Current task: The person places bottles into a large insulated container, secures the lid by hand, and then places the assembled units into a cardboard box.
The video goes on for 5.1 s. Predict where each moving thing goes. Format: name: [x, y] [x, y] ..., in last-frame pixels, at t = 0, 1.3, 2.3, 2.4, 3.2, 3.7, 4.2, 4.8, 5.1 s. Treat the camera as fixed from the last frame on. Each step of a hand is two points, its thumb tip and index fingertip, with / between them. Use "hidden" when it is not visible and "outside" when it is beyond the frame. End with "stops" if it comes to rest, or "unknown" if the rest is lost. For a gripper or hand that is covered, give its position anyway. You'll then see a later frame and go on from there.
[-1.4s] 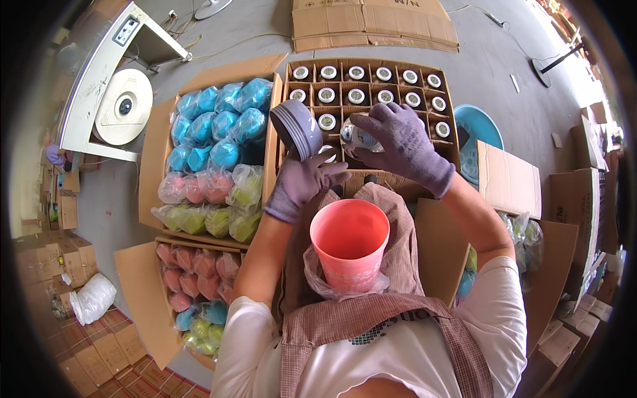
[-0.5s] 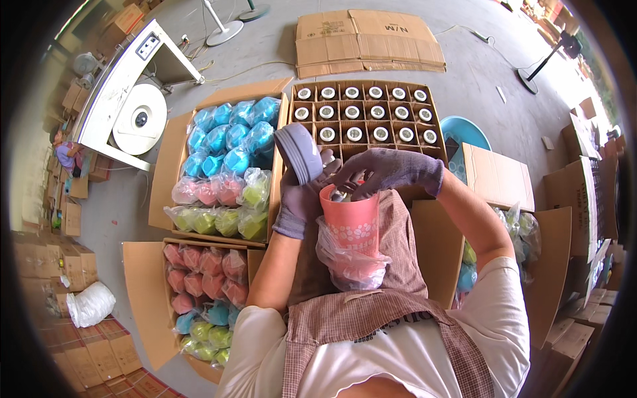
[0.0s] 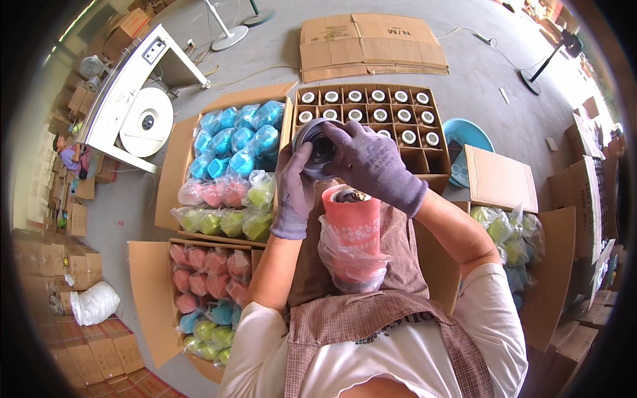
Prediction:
pink flask body in plastic bag: [353, 235] [351, 241] [346, 248] [357, 233] [344, 246] [351, 232] [355, 228] [344, 220] [345, 224]
grey screw lid: [318, 149] [348, 193] [322, 191] [340, 186] [321, 188] [332, 185] [341, 187] [341, 179] [340, 191]
left hand: [302, 146]/[307, 136] [327, 179]/[342, 172] [299, 166]/[326, 168] [311, 167]/[321, 154] [301, 162]/[334, 166] [297, 153]/[311, 144] [314, 171]/[331, 155] [321, 154]/[335, 148] [333, 154]/[355, 152]
right hand: [330, 166]/[327, 125] [353, 210]/[354, 171] [336, 202]/[333, 176] [357, 181]/[352, 161] [325, 204]/[322, 177] [345, 173]/[343, 156] [354, 172]/[346, 165] [362, 174]/[344, 167] [349, 184]/[341, 176]

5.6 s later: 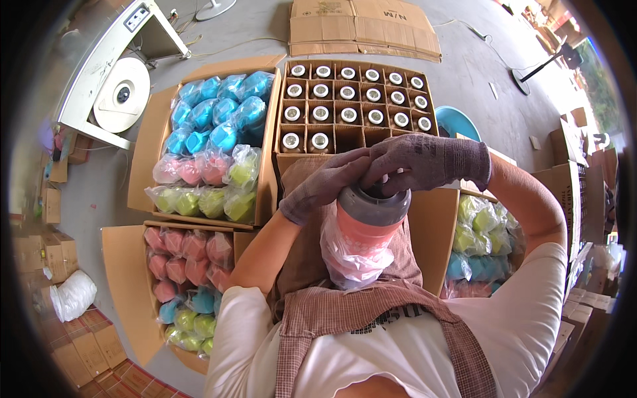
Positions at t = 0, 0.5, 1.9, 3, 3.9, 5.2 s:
pink flask body in plastic bag: [362, 237] [375, 253] [281, 179] [247, 161] [242, 141] [242, 141]
grey screw lid: [374, 202] [395, 203] [329, 121] hidden hidden hidden
blue flask body in plastic bag: [224, 137] [224, 137] [224, 137] [224, 137] [224, 137] [216, 98]
left hand: [366, 158]/[385, 156] [371, 222]/[374, 180] [248, 201]/[248, 189] [267, 135]/[265, 134] [225, 160]/[219, 151] [202, 122]/[195, 109]
right hand: [389, 194]/[369, 189] [397, 188]/[409, 189] [352, 81]/[348, 95] [314, 153]/[315, 151] [308, 161]/[310, 158] [307, 121]/[294, 133]

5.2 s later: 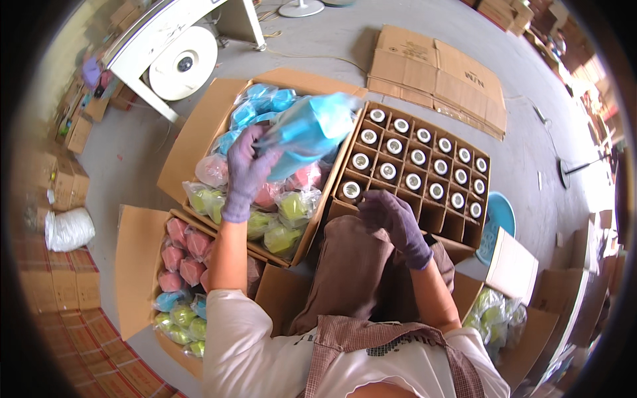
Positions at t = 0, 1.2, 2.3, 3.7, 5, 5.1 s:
blue flask body in plastic bag: [304, 134] [397, 316] [392, 306] [390, 294] stops
grey screw lid: hidden [409, 270] [411, 267] [373, 230] [362, 187] [361, 195]
silver glass liner bottle: [379, 200] [379, 200] [379, 200] [379, 200] [429, 209] [427, 223]
left hand: [278, 153]/[274, 134] [413, 226]/[424, 219] [387, 245]/[393, 229] [356, 235]/[347, 209] [403, 211]/[409, 198] [395, 217]/[397, 202]
right hand: [385, 192]/[367, 196] [404, 295]/[434, 256] [430, 284]/[440, 248] [434, 202]/[424, 190] [462, 230]/[485, 182] [462, 206]/[475, 154]

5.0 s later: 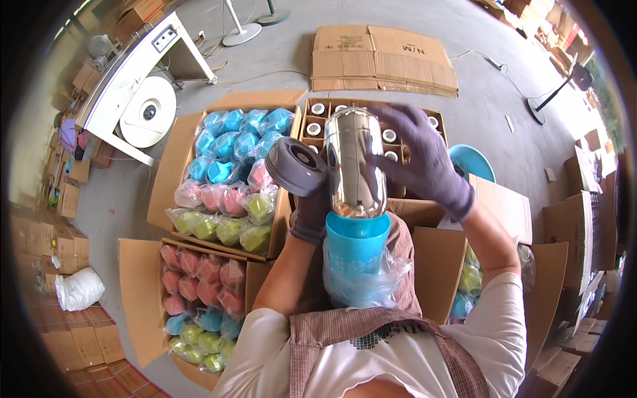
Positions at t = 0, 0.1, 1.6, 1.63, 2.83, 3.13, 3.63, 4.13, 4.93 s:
grey screw lid: [296, 166] [301, 175] [338, 175] [341, 179] [343, 218] [349, 217] [341, 217] [374, 213] [366, 210]
silver glass liner bottle: [355, 164] [362, 179] [356, 224] [356, 224] hidden hidden hidden hidden hidden
left hand: [338, 175]/[343, 164] [338, 185]/[337, 172] [327, 193]/[319, 155] [330, 199]/[326, 161] [333, 189]/[347, 184] [336, 195]/[344, 186] [337, 193]/[344, 182] [362, 202]/[364, 179] [344, 181]/[350, 164]
right hand: [371, 164]/[370, 113] [362, 143]/[365, 98] [383, 165]/[378, 171] [384, 170]/[377, 169] [375, 221]/[362, 198] [372, 223]/[356, 202] [370, 224]/[359, 198] [384, 194]/[372, 182] [391, 197]/[377, 181]

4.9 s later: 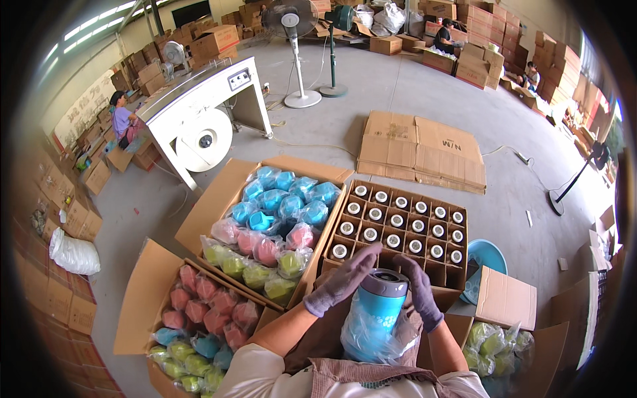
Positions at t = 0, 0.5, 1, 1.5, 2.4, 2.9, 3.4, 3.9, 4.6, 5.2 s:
blue flask body in plastic bag: [374, 320] [366, 321] [364, 322] [374, 348] [360, 383] [368, 358] [179, 332] [181, 348] [186, 341] [186, 341]
grey screw lid: [385, 283] [373, 288] [369, 289] [396, 316] [398, 366] [416, 329] hidden hidden hidden hidden
left hand: [372, 256]/[378, 244] [376, 265]/[384, 258] [378, 259]/[394, 262] [395, 289]/[411, 279] [405, 343]/[411, 333] [333, 360]/[343, 344] [172, 352]/[166, 347] [205, 333]/[203, 334] [169, 330]/[169, 328] [188, 338]/[185, 333]
right hand: [408, 273]/[398, 260] [378, 301]/[377, 274] [379, 290]/[370, 280] [404, 312]/[390, 307] [380, 359]/[397, 332] [430, 346]/[435, 328] [293, 288]/[286, 293] [313, 300]/[312, 303] [307, 303]/[308, 307] [305, 305]/[305, 308]

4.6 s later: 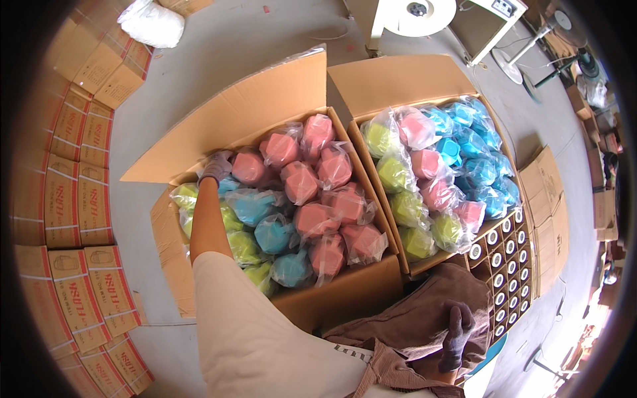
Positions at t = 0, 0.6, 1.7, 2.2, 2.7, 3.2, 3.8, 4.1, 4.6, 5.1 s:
bagged pink flask with grey lid: [247, 166] [247, 166] [261, 173] [249, 178] [427, 305] outside outside outside outside [534, 390]
left hand: [232, 158]/[233, 155] [248, 183]/[248, 172] [270, 167]/[261, 163] [250, 154]/[240, 152] [308, 222]/[324, 211] [478, 345]/[496, 333] [492, 350]/[502, 327] [508, 337]/[504, 341] [499, 328]/[501, 335] [509, 352]/[512, 334]
right hand: [454, 308]/[446, 306] [451, 307]/[444, 306] [450, 308]/[442, 307] [453, 310]/[445, 310] [481, 342]/[491, 326] [489, 367]/[501, 360] [479, 377]/[501, 355] [464, 379]/[485, 363] [422, 397]/[443, 384] [505, 357]/[511, 334]

